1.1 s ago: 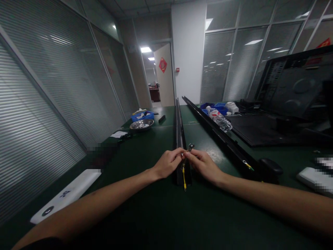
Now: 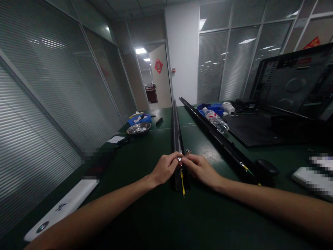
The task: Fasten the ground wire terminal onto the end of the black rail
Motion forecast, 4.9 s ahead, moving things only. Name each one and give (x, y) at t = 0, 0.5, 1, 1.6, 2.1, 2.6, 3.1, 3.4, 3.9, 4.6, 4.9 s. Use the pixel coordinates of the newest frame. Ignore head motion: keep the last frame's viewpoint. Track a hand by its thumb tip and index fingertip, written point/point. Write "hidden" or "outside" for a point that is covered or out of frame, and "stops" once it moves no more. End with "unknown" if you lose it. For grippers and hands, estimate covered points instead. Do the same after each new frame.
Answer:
left hand: (180, 159)/(185, 162) (183, 168)/(184, 167) (183, 168)/(181, 172) (184, 168)/(182, 171) stops
right hand: (182, 160)/(181, 167) (182, 161)/(180, 161) (190, 152)/(185, 150) (190, 151)/(185, 151) (190, 153)/(184, 152) (189, 154)/(184, 153) (189, 155)/(183, 153) (188, 156)/(183, 153) (185, 158)/(182, 162) stops

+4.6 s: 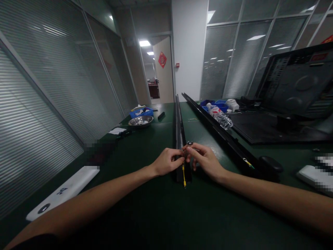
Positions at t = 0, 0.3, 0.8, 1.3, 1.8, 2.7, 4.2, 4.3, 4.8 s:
right hand: (187, 149)/(183, 152) (187, 150)/(183, 151) (187, 150)/(184, 154) (188, 149)/(185, 155) (187, 151)/(184, 157) (182, 155)/(183, 158) (182, 157)/(185, 160) stops

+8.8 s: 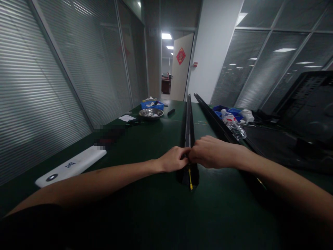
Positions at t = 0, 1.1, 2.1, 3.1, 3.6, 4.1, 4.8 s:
left hand: (190, 160)/(192, 161) (188, 160)/(192, 161) (184, 144)/(184, 144) (189, 148)/(180, 164) (190, 149)/(183, 165) stops

